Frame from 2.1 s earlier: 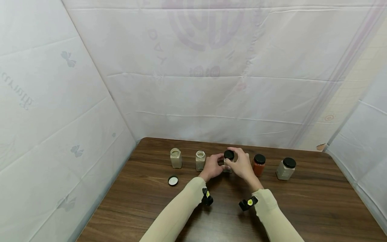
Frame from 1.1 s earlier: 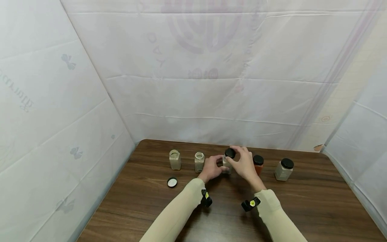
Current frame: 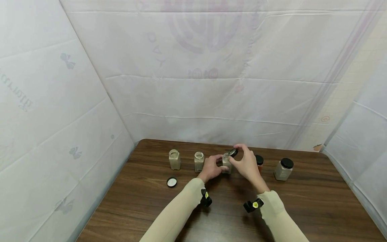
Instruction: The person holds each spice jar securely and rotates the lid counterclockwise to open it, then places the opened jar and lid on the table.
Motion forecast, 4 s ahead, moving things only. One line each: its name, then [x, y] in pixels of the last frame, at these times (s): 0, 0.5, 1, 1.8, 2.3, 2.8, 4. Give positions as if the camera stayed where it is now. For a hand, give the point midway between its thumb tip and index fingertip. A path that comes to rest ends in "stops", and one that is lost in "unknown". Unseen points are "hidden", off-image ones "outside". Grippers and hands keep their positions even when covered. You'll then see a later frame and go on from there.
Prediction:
black jar lid with white lining: [233, 153] [233, 155] [234, 157] [237, 162] [236, 166] [234, 169] [231, 175]
right hand: [227, 152] [227, 154] [229, 156] [232, 162] [231, 166] [230, 169] [227, 175]

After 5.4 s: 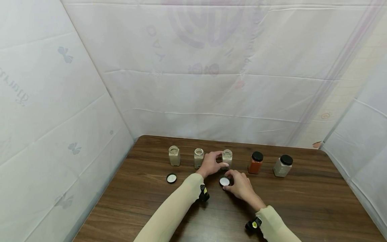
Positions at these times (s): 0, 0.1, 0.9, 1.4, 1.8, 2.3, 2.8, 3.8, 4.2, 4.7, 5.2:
left hand: [223, 159] [223, 159] [223, 159] [223, 159] [222, 159] [223, 159] [223, 156] [229, 150] [234, 150] [239, 151] [249, 154]
right hand: [220, 183] [220, 183] [221, 184] [221, 184] [220, 184] [220, 183] [223, 179] [244, 172] [253, 169] [258, 166] [263, 162]

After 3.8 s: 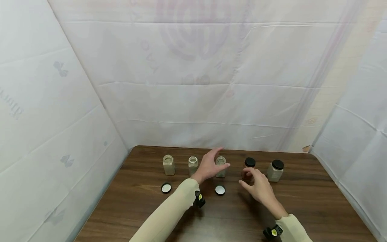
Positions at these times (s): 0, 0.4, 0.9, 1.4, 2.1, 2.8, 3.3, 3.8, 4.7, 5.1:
left hand: [223, 156] [227, 156] [231, 157] [241, 159] [242, 164] stops
right hand: [237, 177] [246, 174] [251, 171] [256, 167] [254, 163] [247, 162] [245, 161] stops

